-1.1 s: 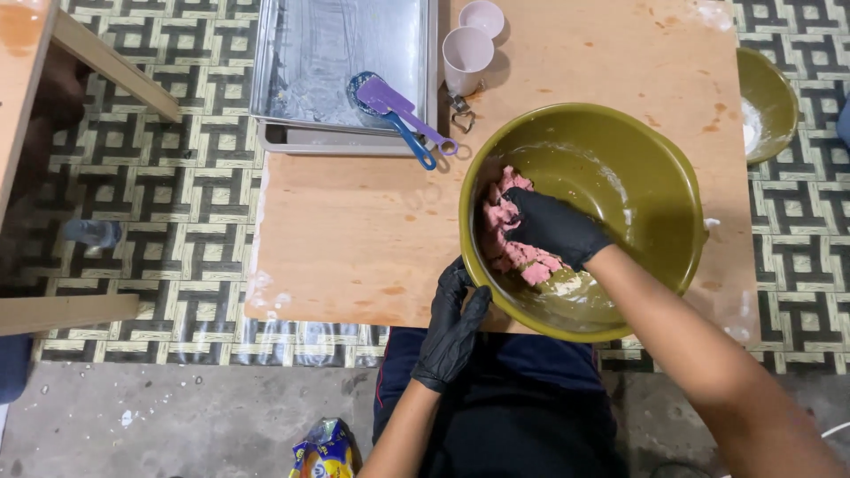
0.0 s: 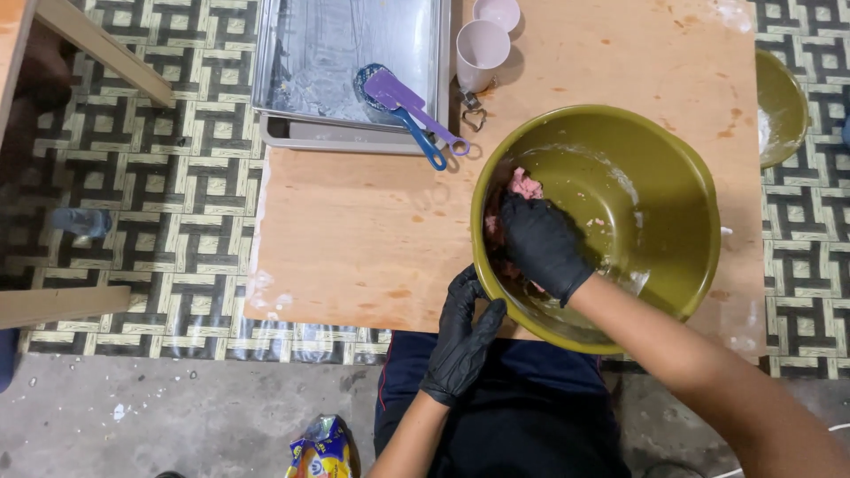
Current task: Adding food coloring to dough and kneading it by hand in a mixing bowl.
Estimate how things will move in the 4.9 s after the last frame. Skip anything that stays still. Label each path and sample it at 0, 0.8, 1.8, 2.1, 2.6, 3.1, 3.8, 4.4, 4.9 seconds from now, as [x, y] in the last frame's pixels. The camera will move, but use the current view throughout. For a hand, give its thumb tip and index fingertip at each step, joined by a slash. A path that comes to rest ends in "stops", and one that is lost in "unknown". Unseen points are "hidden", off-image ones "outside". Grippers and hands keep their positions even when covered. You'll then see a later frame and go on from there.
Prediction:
pink dough: [514, 212] [515, 222] [522, 213] [527, 241] [531, 235] [525, 238] [529, 239] [530, 235] [523, 224]
left hand: [502, 296]/[500, 290] [504, 297]/[500, 294] [509, 302]/[504, 299] [509, 303]/[502, 301] [509, 300]/[508, 300] [501, 299]/[500, 269] [507, 296]/[506, 292] [505, 292]/[502, 288] [503, 288]/[501, 287]
right hand: [504, 244]/[511, 213] [530, 256]/[509, 221] [503, 262]/[504, 246] [524, 230]/[524, 212] [524, 189]/[532, 184] [547, 230]/[528, 214] [581, 222]/[558, 197] [565, 227]/[566, 210] [526, 289]/[535, 273]

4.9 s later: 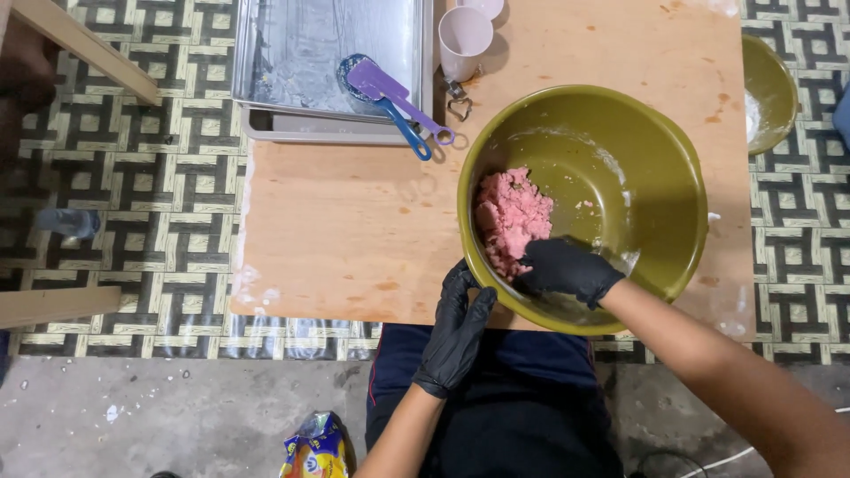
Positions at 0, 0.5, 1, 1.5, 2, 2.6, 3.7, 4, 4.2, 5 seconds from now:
left hand: [490, 282]/[488, 281] [488, 281]/[488, 282] [489, 284]/[492, 291] [489, 287]/[491, 289] [490, 287]/[491, 288] [490, 285]/[489, 288] [494, 286]/[492, 277] [492, 288]/[490, 285] [494, 285]/[496, 283] [492, 289]/[483, 252]
right hand: [517, 283]/[526, 267] [504, 251]/[497, 219] [514, 207]/[517, 197] [499, 229]/[500, 213] [486, 238]/[483, 220] [531, 188]/[516, 173] [511, 223]/[511, 202] [530, 247]/[507, 228] [507, 213]/[507, 170] [528, 261]/[490, 232]

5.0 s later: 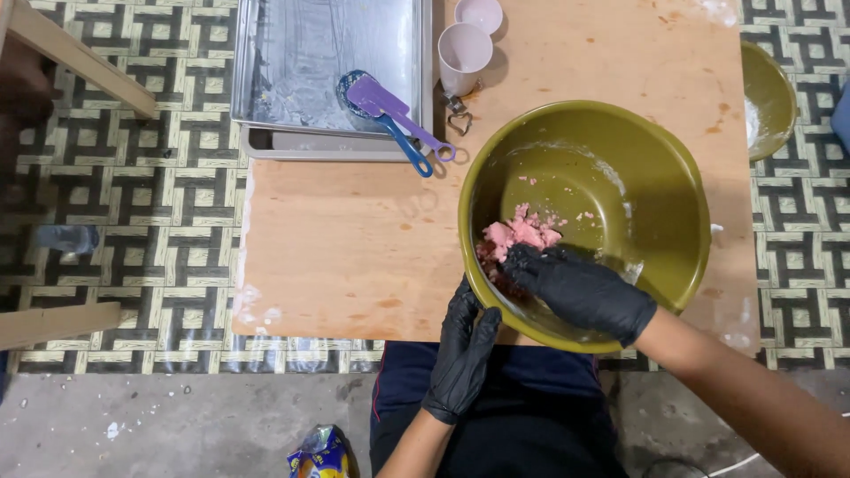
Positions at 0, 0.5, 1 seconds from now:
right hand: [531, 279]/[492, 250] [527, 239]/[509, 228] [551, 250]/[559, 249]

